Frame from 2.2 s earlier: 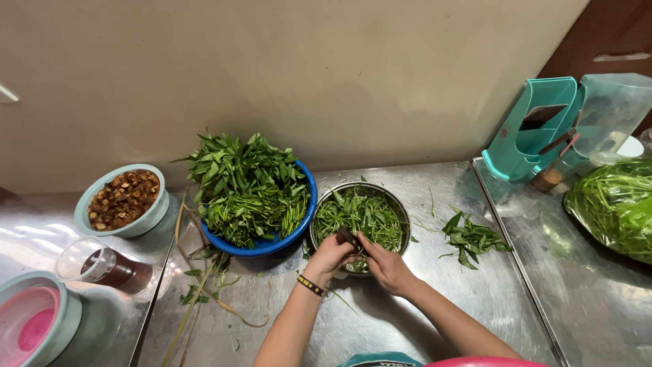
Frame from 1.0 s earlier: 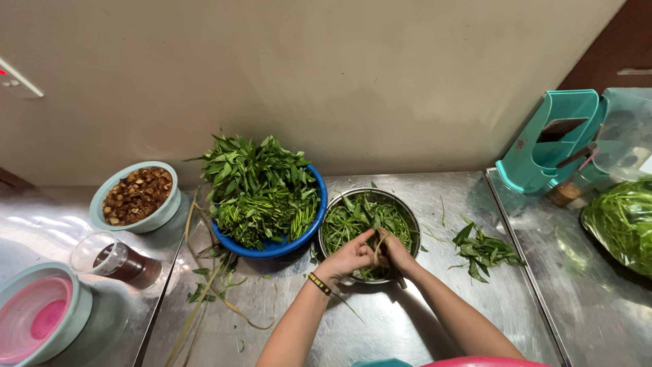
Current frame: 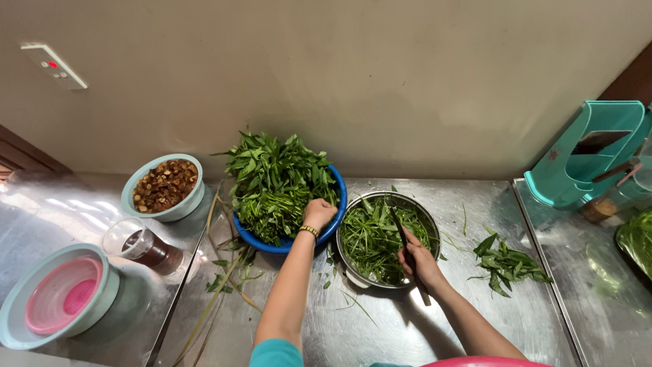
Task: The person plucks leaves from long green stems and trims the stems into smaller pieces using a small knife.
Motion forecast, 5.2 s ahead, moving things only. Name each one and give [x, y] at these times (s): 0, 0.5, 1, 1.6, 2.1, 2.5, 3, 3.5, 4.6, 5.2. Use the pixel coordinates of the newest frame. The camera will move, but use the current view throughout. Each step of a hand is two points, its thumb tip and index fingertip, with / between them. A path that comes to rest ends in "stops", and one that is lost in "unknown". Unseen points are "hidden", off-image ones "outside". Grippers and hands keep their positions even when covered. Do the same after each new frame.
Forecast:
small kitchen knife: [406, 249] [395, 258] [396, 261] [387, 266] [381, 257] [408, 269] [399, 268] [377, 260] [396, 259] [413, 255]
leafy green stem: [319, 198] [392, 204] [406, 213] [392, 235] [386, 243] [398, 246] [384, 241] [379, 244] [386, 256] hidden
left hand: [334, 211]/[329, 210] [379, 225]/[381, 227] [383, 231]/[387, 234] [382, 243]/[383, 244] [382, 257]/[387, 252] [396, 273]/[395, 249] [382, 260]/[383, 255] [376, 263]/[378, 257] [384, 276]/[381, 244] [320, 215]/[322, 219]
right hand: [410, 246]/[403, 226] [404, 274]/[393, 248] [405, 283]/[396, 256] [401, 287]/[390, 255] [397, 279]/[391, 248] [407, 263]/[406, 242] [402, 272]/[397, 246] [390, 278]/[382, 252] [398, 263]/[391, 238] [415, 247]/[409, 238]

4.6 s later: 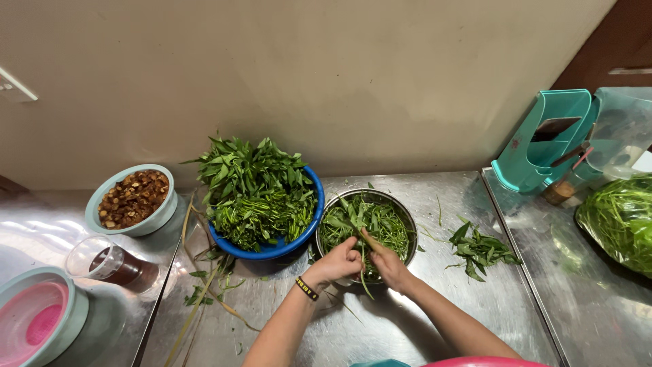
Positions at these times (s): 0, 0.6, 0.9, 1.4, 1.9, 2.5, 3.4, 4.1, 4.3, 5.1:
small kitchen knife: [371, 250] [388, 245] [390, 250] [388, 254] [368, 260] [362, 268] [359, 253] [384, 258] [386, 243] [357, 251]
leafy green stem: hidden hidden [292, 206] [325, 203] [361, 226] [358, 229] [361, 237] [370, 246] [364, 235] [356, 227]
left hand: [361, 267]/[356, 237] [295, 214]/[298, 218] [295, 218]/[294, 217] [337, 228]/[336, 229] [361, 255]/[363, 253] [355, 249]/[357, 250] [364, 268]/[364, 256] [367, 278]/[369, 240] [365, 262]/[363, 243] [354, 246]/[358, 244]
right hand: [373, 253]/[365, 229] [389, 236]/[383, 229] [389, 241]/[383, 232] [390, 249]/[380, 230] [383, 281]/[373, 252] [376, 285]/[366, 256] [373, 270]/[365, 243] [376, 241]/[370, 244] [388, 231]/[381, 244] [371, 274]/[364, 244]

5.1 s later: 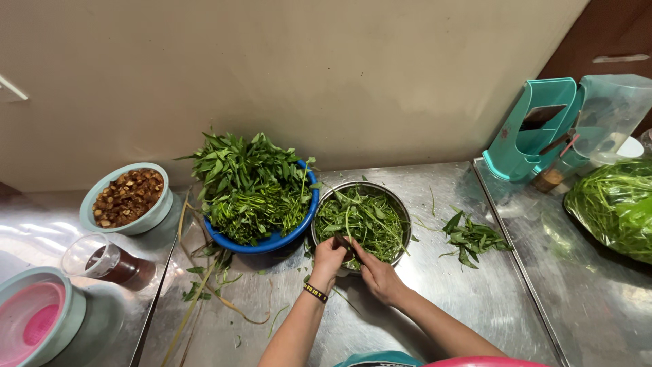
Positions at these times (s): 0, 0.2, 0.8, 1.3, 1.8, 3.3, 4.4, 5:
small kitchen knife: [349, 247] [350, 244] [361, 242] [399, 231] [398, 254] [381, 250] [384, 247] [359, 249]
leafy green stem: [348, 223] [350, 224] [358, 243] [358, 223] [371, 232] [368, 233] hidden hidden
leafy green stem: [305, 178] [305, 178] [305, 178] [305, 178] [305, 178] [305, 178] [309, 180] [356, 208]
left hand: [347, 242]/[351, 240] [351, 246]/[353, 243] [360, 263]/[353, 231] [350, 239]/[347, 230] [375, 255]/[377, 258] [370, 259]/[364, 227] [311, 203]/[312, 203] [356, 222]/[359, 224]
right hand: [364, 269]/[356, 240] [363, 261]/[357, 235] [362, 241]/[355, 224] [393, 227]/[393, 205] [372, 230]/[371, 206] [375, 237]/[371, 230] [382, 233]/[377, 218] [374, 268]/[365, 239]

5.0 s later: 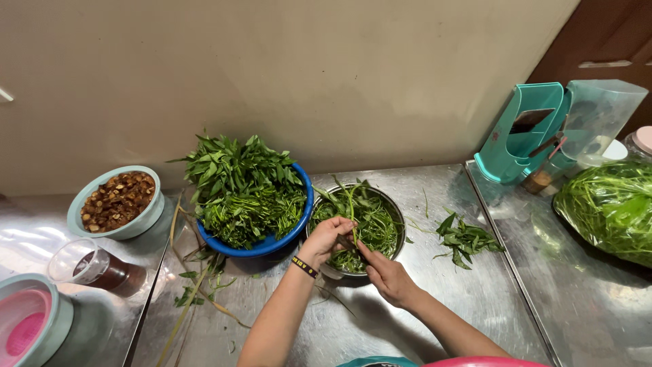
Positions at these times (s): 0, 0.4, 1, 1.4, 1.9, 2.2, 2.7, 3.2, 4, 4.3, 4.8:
small kitchen knife: [356, 250] [351, 244] [368, 254] [368, 237] [368, 226] [369, 231] [377, 249] [371, 244] [376, 255] [372, 233] [374, 242]
leafy green stem: [351, 210] [355, 220] [353, 240] [356, 243] [377, 247] [373, 239] [359, 212] [363, 216] [365, 241] [368, 237] [344, 222]
left hand: [351, 223]/[354, 225] [349, 245]/[355, 241] [353, 269]/[350, 240] [356, 271]/[355, 234] [346, 254]/[341, 247] [373, 263]/[376, 266] [358, 228]/[365, 221] [366, 245]/[369, 235] [365, 254]/[362, 229] [357, 244]/[357, 231] [346, 241]/[350, 243]
right hand: [370, 269]/[361, 240] [365, 262]/[357, 236] [363, 243]/[353, 228] [362, 226]/[358, 212] [371, 223]/[372, 209] [369, 223]/[373, 206] [380, 259]/[378, 232] [377, 254]/[371, 226] [374, 241]/[366, 220] [372, 220]/[366, 213] [377, 231]/[366, 238]

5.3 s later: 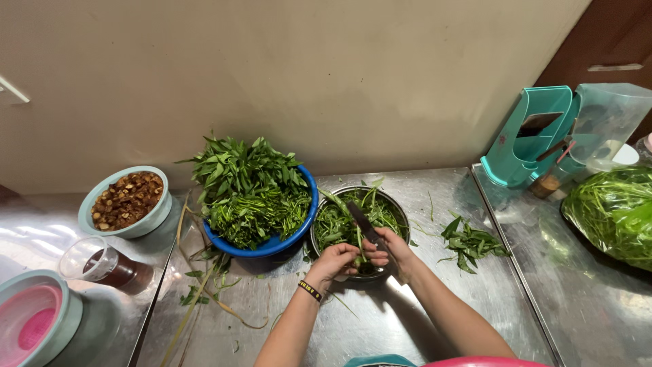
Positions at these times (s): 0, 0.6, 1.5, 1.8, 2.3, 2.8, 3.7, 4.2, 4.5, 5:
small kitchen knife: [374, 238] [350, 252] [361, 256] [344, 248] [358, 251] [360, 238] [386, 252] [367, 249] [359, 254] [355, 251]
leafy green stem: [358, 230] [339, 220] [346, 229] [343, 224] [346, 229] [347, 231] hidden hidden hidden hidden
leafy green stem: hidden hidden hidden hidden hidden hidden [287, 201] [354, 203] [358, 211] [357, 221]
left hand: [355, 254]/[358, 253] [339, 242]/[341, 237] [349, 255]/[349, 242] [340, 242]/[342, 237] [348, 249]/[349, 241] [349, 255]/[345, 228] [294, 215]/[291, 214] [346, 232]/[350, 232] [355, 233]/[357, 233] [350, 245]/[355, 241]
right hand: [375, 228]/[375, 245] [361, 267]/[351, 240] [361, 250]/[351, 230] [355, 263]/[347, 242] [358, 251]/[350, 234] [361, 229]/[352, 219] [376, 232]/[374, 218] [368, 258]/[363, 231] [371, 274]/[364, 245] [366, 269]/[359, 241]

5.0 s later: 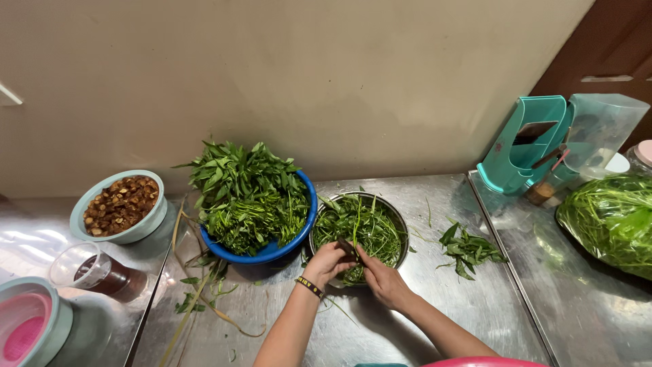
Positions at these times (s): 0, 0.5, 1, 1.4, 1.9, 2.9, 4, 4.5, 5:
small kitchen knife: [354, 254] [363, 256] [373, 267] [350, 252] [366, 261] [386, 250] [394, 237] [360, 253] [358, 250]
leafy green stem: [357, 224] [355, 233] [347, 231] [348, 231] [353, 243] hidden hidden hidden hidden
leafy green stem: hidden hidden hidden hidden hidden [294, 203] [386, 214] [370, 216] [366, 223]
left hand: [349, 248]/[354, 244] [357, 263]/[357, 242] [348, 251]/[349, 250] [348, 249]/[351, 246] [354, 261]/[347, 237] [299, 215]/[297, 214] [364, 244]/[363, 241] [354, 235]/[358, 235] [355, 245]/[361, 242]
right hand: [366, 271]/[359, 244] [367, 258]/[362, 235] [372, 250]/[363, 232] [364, 272]/[357, 246] [365, 251]/[357, 233] [386, 238]/[376, 237] [397, 228]/[378, 224] [373, 270]/[363, 246] [372, 266]/[363, 239]

